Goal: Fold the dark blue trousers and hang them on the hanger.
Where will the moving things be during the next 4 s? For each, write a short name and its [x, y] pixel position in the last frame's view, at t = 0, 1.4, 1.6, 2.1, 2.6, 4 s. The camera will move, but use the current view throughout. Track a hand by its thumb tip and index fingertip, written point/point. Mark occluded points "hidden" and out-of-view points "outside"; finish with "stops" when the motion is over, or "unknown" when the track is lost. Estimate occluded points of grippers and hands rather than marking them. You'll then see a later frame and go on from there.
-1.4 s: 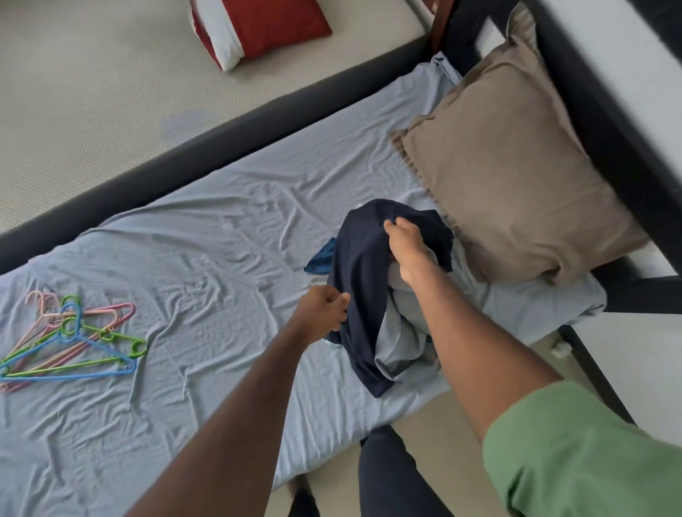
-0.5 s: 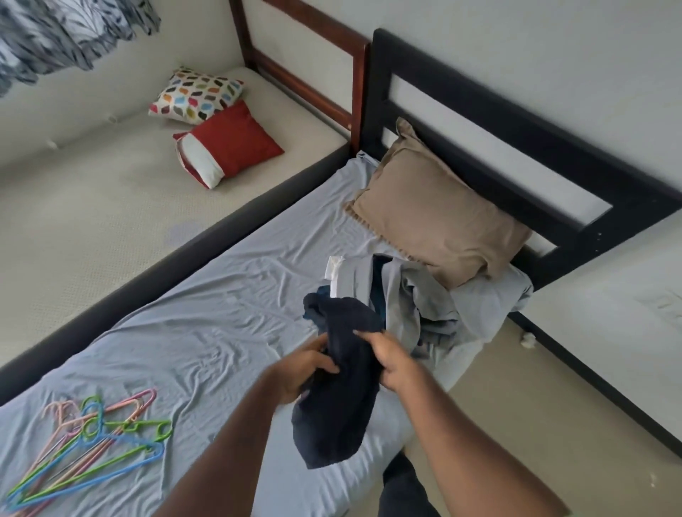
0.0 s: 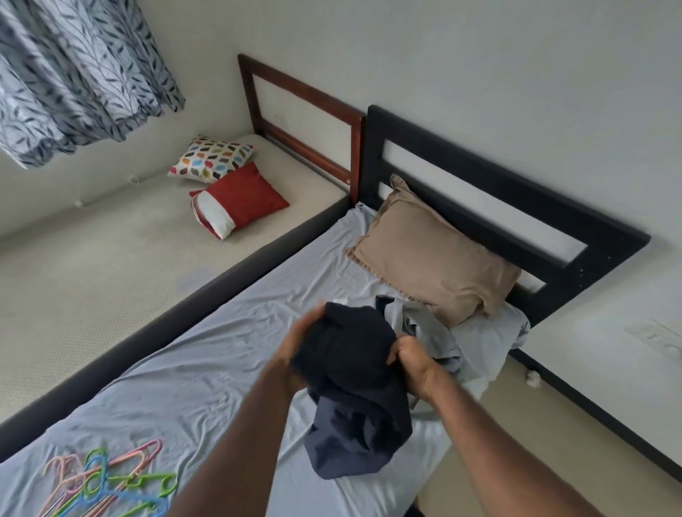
dark blue trousers: [354, 384] [385, 380] [397, 389] [423, 371] [405, 326] [315, 407]
left hand: [333, 304]/[352, 318] [347, 354]/[369, 301] [320, 365]/[315, 329] [294, 338]/[284, 332] [295, 224]/[290, 208] [182, 399]/[174, 401]
right hand: [383, 362]/[374, 352] [438, 256]/[417, 253] [485, 250]/[459, 243] [532, 265]/[521, 252] [555, 238]/[533, 250] [381, 412]/[378, 402]

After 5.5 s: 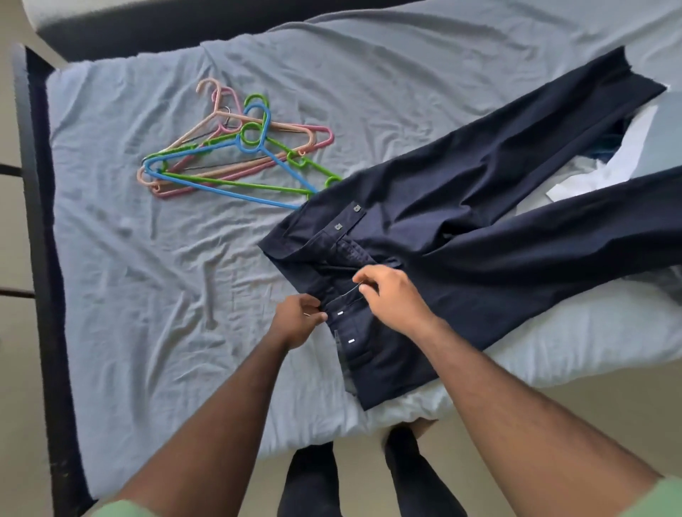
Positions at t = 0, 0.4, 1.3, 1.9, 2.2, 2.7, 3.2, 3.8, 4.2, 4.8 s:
dark blue trousers: [448, 245] [438, 226] [436, 244] stops
left hand: [324, 318]/[319, 310] [341, 319]/[327, 311] [342, 313]/[350, 310] [341, 317]/[348, 315] [343, 318]/[352, 323] [361, 348]/[355, 313] [359, 341]/[360, 338] [354, 331]/[363, 337] [351, 337]/[361, 345] [338, 328]/[338, 332]
right hand: [364, 288]/[355, 283] [350, 230]/[325, 206] [353, 303]/[349, 301] [352, 308]/[349, 309] [352, 314]/[354, 315] [365, 324]/[355, 310] [365, 326]/[359, 323] [364, 326]/[358, 324] [361, 331]/[360, 334] [370, 352]/[363, 332]

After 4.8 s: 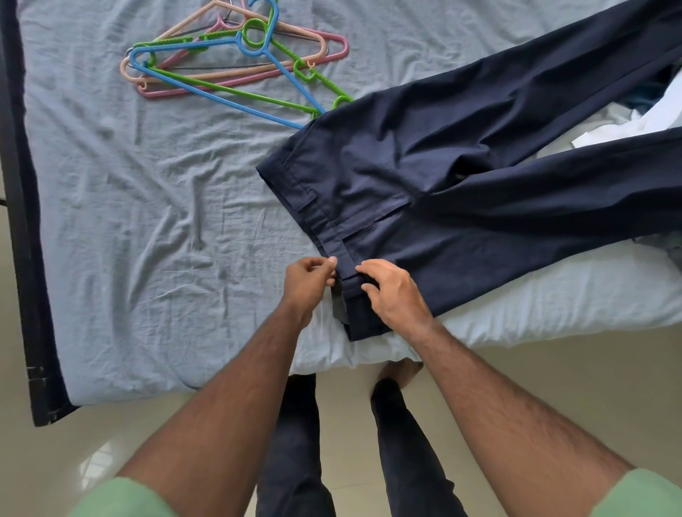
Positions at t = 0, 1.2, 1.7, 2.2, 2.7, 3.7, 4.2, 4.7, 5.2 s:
dark blue trousers: [453, 181] [467, 181] [473, 176] [467, 177] [469, 174] [464, 174] [394, 204] [358, 214] [358, 214]
left hand: [334, 258]/[333, 264] [377, 231]/[365, 214] [361, 208]/[363, 210] [367, 209]/[406, 185] [358, 190]/[404, 193] [283, 164]/[274, 164] [201, 169]/[197, 165] [202, 203]/[183, 193] [431, 175]/[419, 172]
right hand: [365, 287]/[359, 267] [404, 225]/[402, 212] [400, 213]/[403, 202] [403, 211]/[403, 211] [345, 225]/[349, 229] [350, 298]/[349, 249] [269, 311]/[260, 264] [229, 311]/[239, 271] [472, 227]/[485, 195]

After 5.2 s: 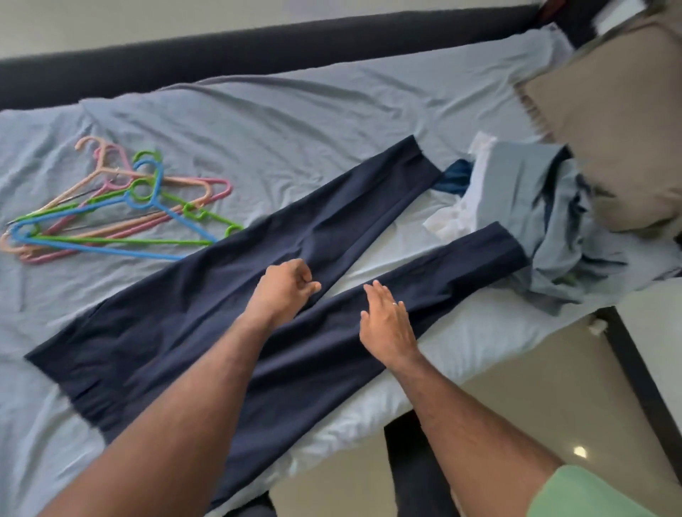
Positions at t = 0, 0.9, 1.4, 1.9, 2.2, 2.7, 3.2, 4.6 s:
dark blue trousers: [261, 336] [385, 257] [383, 255] [357, 277] [356, 285] [355, 253] [333, 238] [289, 254]
left hand: [317, 285]/[307, 286] [490, 229]/[490, 225] [484, 249]/[473, 250] [449, 320]/[435, 314] [425, 315]/[428, 318] [410, 274]/[410, 275] [324, 195]/[326, 207] [304, 250]/[290, 236]
right hand: [365, 314]/[368, 285] [518, 259]/[527, 250] [514, 252]/[528, 241] [514, 277]/[514, 243] [530, 272]/[510, 254] [489, 187]/[489, 188] [435, 136]/[439, 146] [355, 214]/[351, 198]

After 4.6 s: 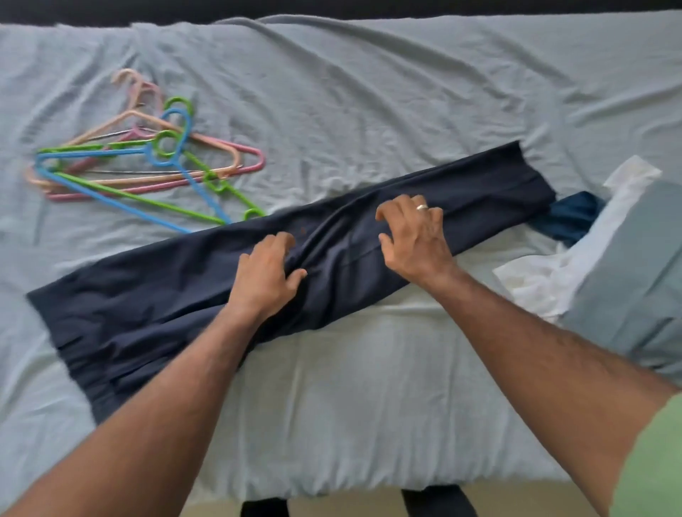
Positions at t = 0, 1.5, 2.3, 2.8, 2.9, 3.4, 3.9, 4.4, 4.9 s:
dark blue trousers: [282, 272] [230, 286] [237, 277] [237, 277] [237, 277] [270, 267] [293, 260] [247, 272] [199, 289]
left hand: [303, 272]/[292, 249] outside [68, 283]/[55, 275] [322, 264]/[308, 205] [337, 269]/[317, 199] [354, 285]/[330, 194] [357, 286]/[331, 193] [344, 204]/[342, 224] [99, 298]/[106, 312]
right hand: [384, 242]/[384, 220] [236, 243]/[248, 239] [247, 228]/[262, 208] [435, 183]/[443, 168] [481, 179]/[490, 165] [497, 188]/[524, 184] [529, 154]/[532, 168] [387, 207]/[393, 168] [89, 362]/[87, 339]

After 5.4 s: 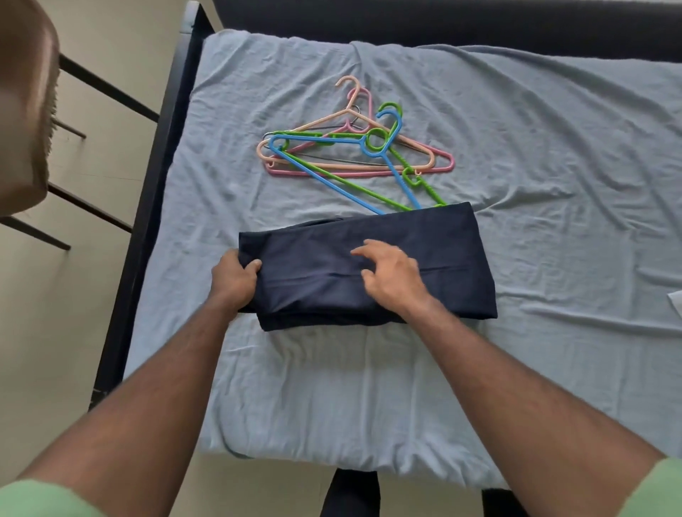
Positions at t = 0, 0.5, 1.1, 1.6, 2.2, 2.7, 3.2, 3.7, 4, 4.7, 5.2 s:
metal wire hanger: [350, 147] [350, 147] [350, 147] [351, 147] [349, 150] [340, 159] [405, 56] [310, 213] [242, 290] [175, 346] [216, 329]
bunch of colourful plastic hangers: [357, 158] [357, 158] [357, 158] [357, 158] [351, 166] [338, 175] stops
left hand: [255, 261]/[247, 258] [349, 297]/[327, 237] [348, 240]/[320, 212] [357, 201]/[343, 191] [364, 179]/[358, 177] [359, 188]/[356, 186] [364, 183]/[354, 172] [302, 181]/[299, 189] [193, 260]/[206, 253] [96, 337]/[126, 332] [167, 329]/[185, 325]
right hand: [365, 273]/[353, 249] [370, 295]/[387, 233] [392, 247]/[408, 224] [418, 165]/[412, 167] [410, 152]/[404, 151] [395, 172]/[393, 167] [442, 86]/[445, 95] [360, 155]/[368, 159] [266, 226]/[274, 228] [192, 289]/[222, 237] [295, 325]/[278, 260]

